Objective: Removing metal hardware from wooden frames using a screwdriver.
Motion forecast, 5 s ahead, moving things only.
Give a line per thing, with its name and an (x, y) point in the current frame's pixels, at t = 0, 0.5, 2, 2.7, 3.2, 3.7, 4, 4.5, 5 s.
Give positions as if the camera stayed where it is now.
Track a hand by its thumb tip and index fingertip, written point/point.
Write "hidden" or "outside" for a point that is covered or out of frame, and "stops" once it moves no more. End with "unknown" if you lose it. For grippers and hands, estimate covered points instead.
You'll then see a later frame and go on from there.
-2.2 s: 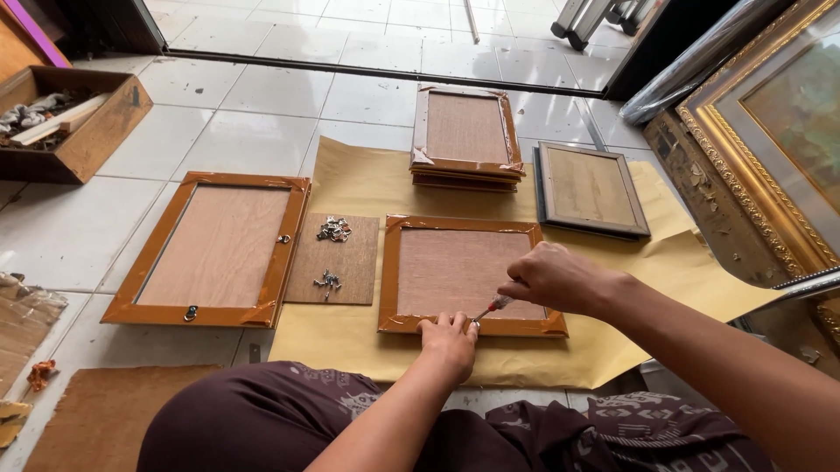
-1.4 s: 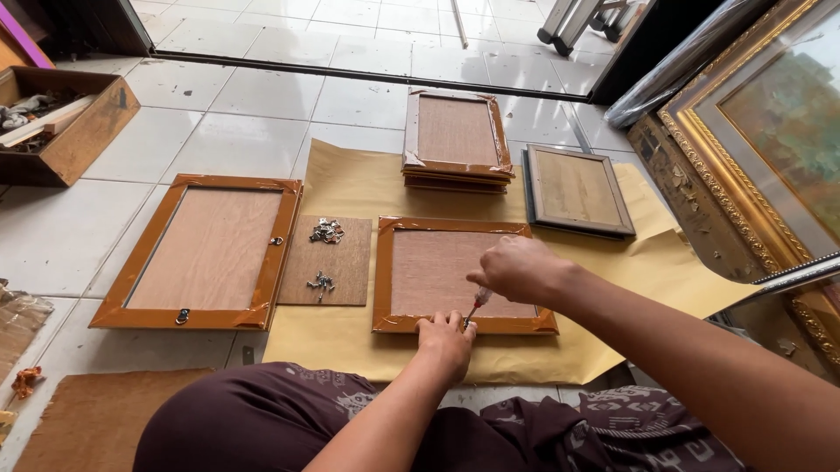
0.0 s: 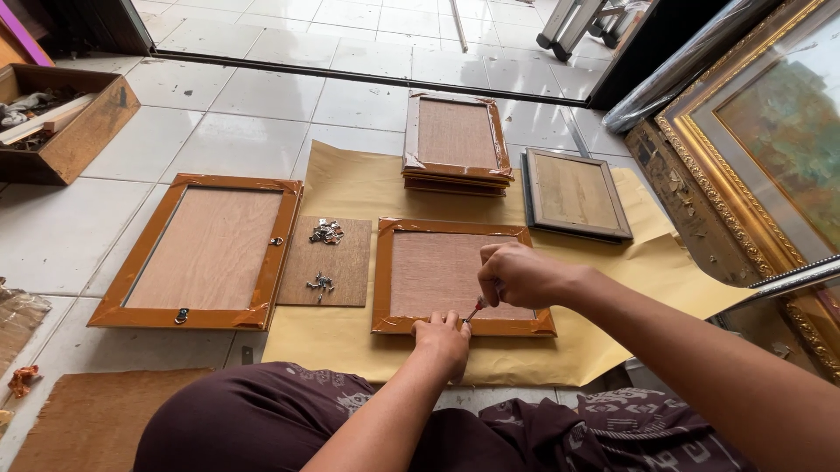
right hand: (499, 294)/(491, 303) (478, 291)/(494, 293) (476, 300)/(472, 311) (499, 304)/(497, 288) (493, 303)/(493, 288) (492, 302)/(494, 288) (494, 302)/(496, 288) (494, 299)/(497, 287) (491, 273)/(531, 299)

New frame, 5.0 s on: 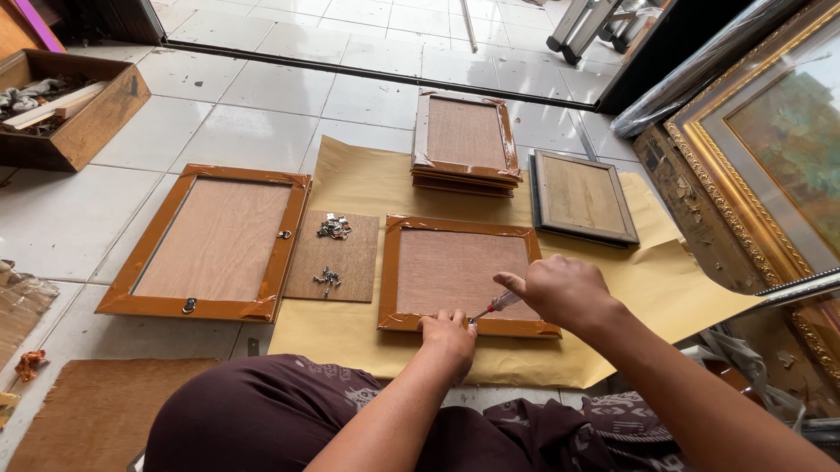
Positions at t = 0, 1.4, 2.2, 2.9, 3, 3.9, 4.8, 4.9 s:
right hand: (501, 272)/(540, 299) (473, 287)/(486, 237) (470, 267)/(501, 266) (483, 270)/(509, 271) (498, 275)/(505, 271) (484, 306)/(487, 297) (520, 244)/(521, 262) (517, 248)/(514, 259)

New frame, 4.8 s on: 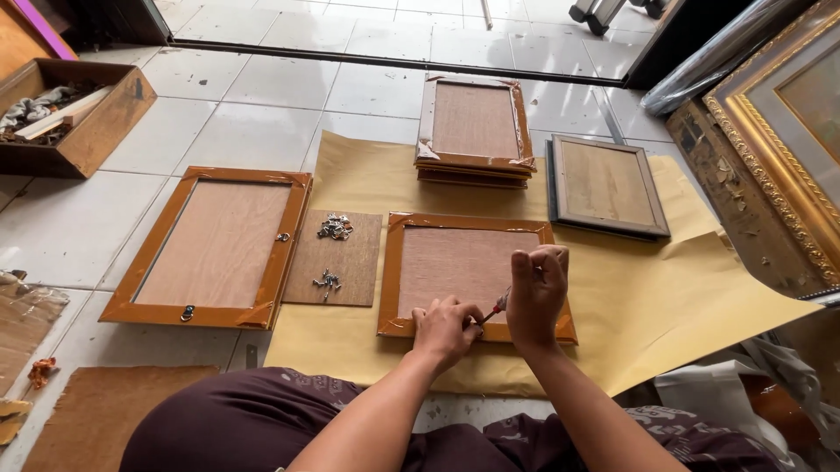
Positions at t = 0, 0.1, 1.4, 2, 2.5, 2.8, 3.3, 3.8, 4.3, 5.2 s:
right hand: (519, 252)/(522, 271) (514, 257)/(513, 267) (541, 245)/(518, 247) (521, 246)/(510, 253) (522, 241)/(490, 253) (511, 243)/(506, 251) (529, 249)/(521, 257) (509, 254)/(508, 260) (513, 241)/(505, 249) (523, 239)/(508, 241)

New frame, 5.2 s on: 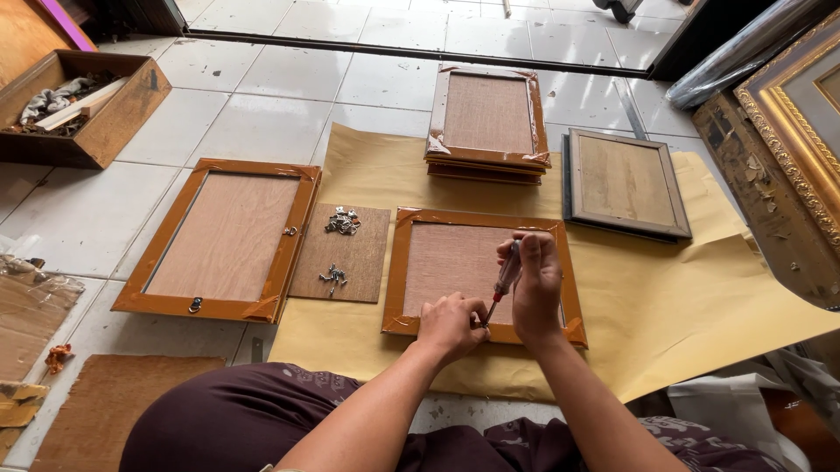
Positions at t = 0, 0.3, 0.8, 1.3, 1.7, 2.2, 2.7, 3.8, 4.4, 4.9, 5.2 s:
red and clear-handled screwdriver: (501, 288) (498, 299) (528, 290) (585, 249) (591, 336) (544, 317) (333, 251) (543, 330) (519, 314) (520, 310) (546, 308)
left hand: (484, 333)/(483, 325) (486, 333)/(483, 325) (485, 335)/(482, 323) (484, 339)/(486, 327) (481, 339)/(483, 330) (479, 332)/(484, 320) (489, 314)/(489, 300) (470, 341)/(461, 314) (471, 326)/(473, 319) (487, 316)/(468, 324) (464, 285)/(464, 299)
right hand: (534, 236)/(518, 237) (518, 244)/(523, 247) (593, 228)/(565, 235) (555, 233)/(554, 244) (533, 312)/(529, 317) (508, 318)/(524, 317) (321, 267)/(329, 262) (514, 326)/(516, 325) (494, 320)/(496, 318) (497, 310)/(501, 310) (517, 307)/(520, 298)

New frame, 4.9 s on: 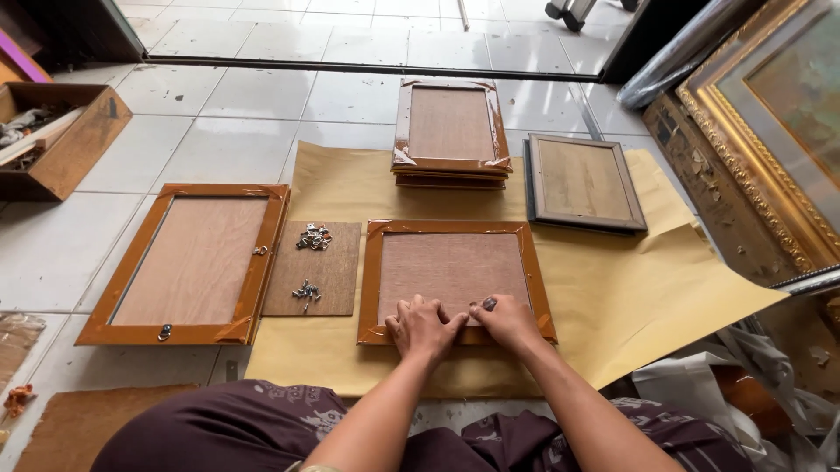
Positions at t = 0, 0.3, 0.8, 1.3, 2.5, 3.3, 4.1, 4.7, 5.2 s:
red and clear-handled screwdriver: (493, 309) (516, 305) (345, 224) (356, 243) (563, 304) (572, 315) (442, 204) (446, 197) (477, 287)
orange-brown wooden picture frame: (453, 279) (453, 279) (453, 279) (453, 279) (447, 275) (457, 238) (463, 107) (445, 109) (447, 114)
left hand: (462, 318)/(445, 326) (439, 290)/(440, 303) (478, 302)/(477, 296) (476, 287)/(485, 283) (377, 290)/(350, 280) (355, 200)/(344, 202) (361, 185)/(356, 186) (371, 177)/(366, 178) (451, 298)/(452, 313)
right hand: (472, 311)/(477, 311) (489, 307)/(492, 298) (328, 242)/(331, 240) (313, 229)/(316, 221) (531, 283)/(540, 295) (548, 256)/(560, 265) (445, 142)/(450, 150) (432, 139)/(441, 158) (519, 244)/(493, 271)

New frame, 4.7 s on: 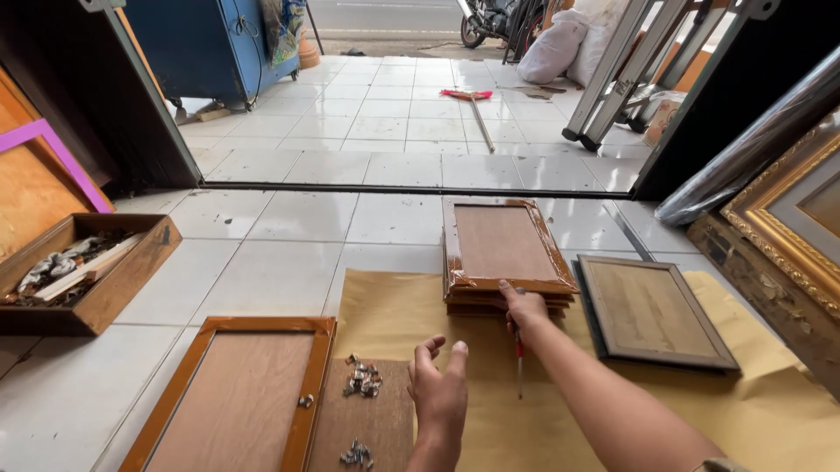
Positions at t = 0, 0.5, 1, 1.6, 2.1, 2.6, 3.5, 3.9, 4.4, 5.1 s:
red and clear-handled screwdriver: (518, 344) outside outside (343, 354) (362, 351) (387, 352) (450, 468) (462, 464) (462, 450) outside
orange-brown wooden picture frame with two hangers: (234, 406) (234, 406) (234, 406) (234, 406) (225, 433) (299, 414) (535, 434) (540, 441) (543, 447) outside
left hand: (458, 345)/(445, 340) outside outside/(437, 420) (325, 371)/(338, 374) (350, 363)/(358, 366) (378, 383)/(388, 380) (468, 469)/outside (478, 466)/outside (490, 448)/(478, 449) outside
right hand: (498, 279)/(509, 299) (636, 424)/(606, 458) outside outside outside (402, 442)/(406, 403) (633, 467)/(628, 466) outside outside/(634, 466) outside

